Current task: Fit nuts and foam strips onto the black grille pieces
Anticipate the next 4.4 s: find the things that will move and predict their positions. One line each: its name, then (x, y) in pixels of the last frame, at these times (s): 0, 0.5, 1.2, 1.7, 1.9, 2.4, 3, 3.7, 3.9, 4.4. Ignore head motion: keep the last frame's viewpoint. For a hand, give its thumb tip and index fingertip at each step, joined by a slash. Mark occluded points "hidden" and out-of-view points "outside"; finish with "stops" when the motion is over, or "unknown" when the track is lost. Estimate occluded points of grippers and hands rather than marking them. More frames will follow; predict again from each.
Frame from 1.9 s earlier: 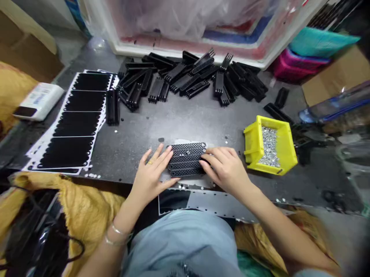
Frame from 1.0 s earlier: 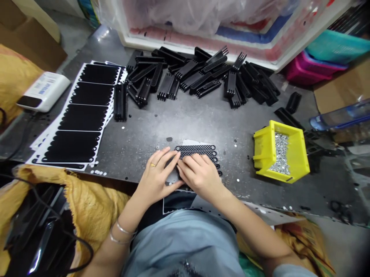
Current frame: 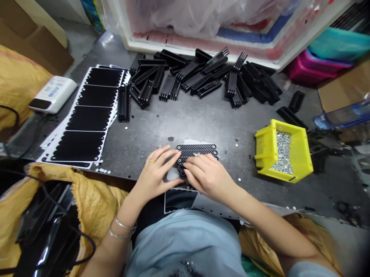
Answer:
left hand: (180, 176)/(183, 152) (182, 176)/(183, 151) (183, 175)/(181, 152) (186, 174)/(187, 153) (192, 158)/(197, 156) (191, 168)/(192, 169) (181, 179)/(187, 177) (183, 179)/(187, 182) (195, 179)/(195, 166) (205, 176)/(198, 138)
right hand: (186, 172)/(184, 168) (200, 165)/(196, 161) (183, 181)/(183, 177) (195, 172)/(190, 166) (203, 157)/(203, 158) (221, 169)/(220, 168) (222, 172)/(218, 165) (202, 156)/(199, 155) (211, 156)/(210, 158) (220, 182)/(216, 173)

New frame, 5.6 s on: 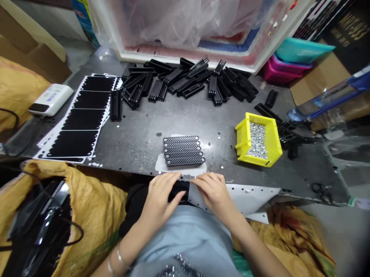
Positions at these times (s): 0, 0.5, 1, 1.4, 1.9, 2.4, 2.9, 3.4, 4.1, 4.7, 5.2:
white backing sheet with few foam strips: (223, 197) (207, 192) (194, 189) (193, 189) (199, 189) (205, 192) (200, 192) (190, 190) (196, 190) (205, 185) (188, 189)
black foam strip: hidden (198, 199) (175, 164) (175, 164) (183, 162) stops
black foam strip: hidden hidden hidden hidden hidden (179, 191) (183, 159) (172, 159) (182, 157) stops
black foam strip: hidden hidden hidden hidden hidden hidden hidden hidden hidden (175, 207) (170, 153)
left hand: (179, 190)/(180, 177) (174, 179)/(171, 188) (164, 165)/(166, 165) (167, 163)/(166, 168) (167, 161)/(164, 168) (173, 174)/(169, 178) (164, 168)/(164, 174) (164, 157)/(166, 159) (167, 156)/(164, 163) (156, 161)/(156, 157) (161, 150)/(164, 152)
right hand: (198, 188)/(190, 184) (201, 207)/(198, 206) (173, 167)/(171, 166) (176, 167)/(172, 165) (200, 161)/(195, 160) (184, 174)/(179, 170) (192, 163)/(190, 155) (174, 159)/(169, 158) (198, 155)/(194, 154) (184, 213)/(186, 195) (170, 154)/(167, 154)

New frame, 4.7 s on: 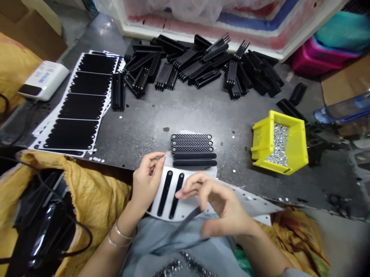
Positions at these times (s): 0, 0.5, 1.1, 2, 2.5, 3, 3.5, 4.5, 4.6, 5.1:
white backing sheet with few foam strips: (217, 192) (197, 195) stops
full sheet of black foam strips: (83, 96) (83, 96) (83, 96) (75, 100) (210, 190) (183, 197) (182, 193) stops
black foam strip: (186, 222) (177, 151) (188, 150) stops
black foam strip: hidden hidden hidden hidden hidden hidden (253, 186) (181, 145) (189, 146) (187, 143)
left hand: (163, 161)/(163, 156) (168, 148)/(171, 150) (170, 148)/(170, 152) (83, 121)/(84, 125) (157, 221)/(169, 214) (227, 200)/(235, 182) (237, 179)/(249, 179) (170, 142)/(170, 147) (170, 142)/(170, 147) (173, 145)/(174, 147)
right hand: (201, 238)/(201, 210) (178, 154)/(174, 153) (209, 150)/(205, 149) (208, 167)/(204, 159) (269, 173)/(233, 158) (249, 190)/(246, 176) (269, 182)/(264, 176) (187, 146)/(183, 142) (201, 143)/(196, 141) (238, 148)/(233, 140)

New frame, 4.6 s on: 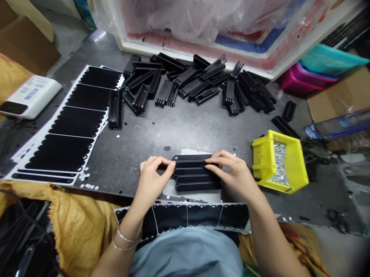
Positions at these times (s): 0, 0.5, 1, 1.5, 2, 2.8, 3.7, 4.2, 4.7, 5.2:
block of black grille pieces: (196, 172) (196, 172) (196, 172) (196, 172) (196, 172) (196, 172) (237, 189) (198, 174) (198, 170) (198, 170)
white backing sheet with few foam strips: (202, 222) (202, 222) (202, 222) (202, 222) (202, 222) (202, 222) (202, 222) (203, 210) (204, 200) (253, 256)
full sheet of black foam strips: (187, 217) (187, 217) (180, 213) (182, 215) (188, 218) stops
black foam strip: hidden hidden (249, 221) (291, 216) (180, 158) (191, 157) hidden hidden hidden hidden
left hand: (173, 163)/(172, 168) (178, 169)/(179, 171) (241, 207)/(243, 211) (240, 211)/(247, 205) (170, 155)/(174, 155) (173, 156)/(173, 159) (228, 217)/(213, 159) (202, 201)/(183, 154) (160, 201)/(155, 201) (191, 206)/(183, 197)
right hand: (206, 165)/(201, 163) (244, 172)/(239, 163) (252, 213)/(247, 201) (291, 208)/(303, 199) (185, 162)/(177, 159) (210, 156)/(206, 156) unknown

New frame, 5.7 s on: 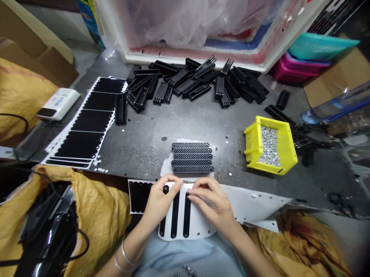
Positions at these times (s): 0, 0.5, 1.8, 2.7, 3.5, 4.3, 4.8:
white backing sheet with few foam strips: (223, 206) (203, 210) (229, 198) (195, 199) (205, 212) (193, 217) (194, 213)
black foam strip: (187, 214) (182, 170) (193, 171) stops
black foam strip: (175, 215) (175, 215) (170, 214) (178, 164) (188, 162) stops
black foam strip: (162, 225) (162, 225) (162, 225) (162, 225) (168, 207) (212, 161) (172, 153)
left hand: (180, 181)/(178, 184) (170, 172)/(171, 170) (170, 172)/(165, 165) (171, 162)/(172, 165) (178, 173)/(175, 161) (145, 178)/(145, 185) (171, 155)/(174, 158)
right hand: (195, 199)/(189, 195) (182, 173)/(176, 169) (181, 209)/(176, 204) (182, 167)/(178, 164) (189, 181)/(186, 177) (214, 169)/(214, 164) (184, 160)/(179, 160)

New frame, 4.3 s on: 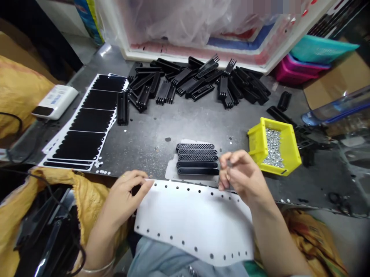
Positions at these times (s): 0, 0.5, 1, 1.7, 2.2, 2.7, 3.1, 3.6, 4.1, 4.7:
white backing sheet with few foam strips: (199, 219) (200, 215) (200, 215) (222, 228) (245, 222) (261, 217) hidden hidden hidden hidden
full sheet of black foam strips: (139, 193) (139, 193) (139, 193) (139, 193) (139, 193) (139, 193) (205, 202) (202, 203) (202, 203) (193, 202)
black foam strip: (198, 171) (198, 171) (198, 171) (198, 171) (198, 171) (198, 171) (205, 174) (211, 174) (227, 179) (227, 179)
black foam strip: (229, 165) (181, 155) (195, 152) (226, 171) stops
black foam strip: hidden hidden hidden hidden (253, 213) (253, 213) (253, 213) (253, 213) (254, 218) (264, 207)
left hand: (151, 180)/(150, 187) (176, 156)/(179, 159) (178, 155)/(176, 161) (212, 173)/(224, 160) (212, 179)/(227, 168) (196, 182)/(206, 175) (204, 178)/(200, 179) (204, 174)/(203, 168) (203, 172)/(212, 161) (229, 208)/(234, 202)
right hand: (224, 172)/(223, 166) (190, 162)/(184, 161) (211, 157)/(207, 157) (257, 222)/(249, 219) unknown

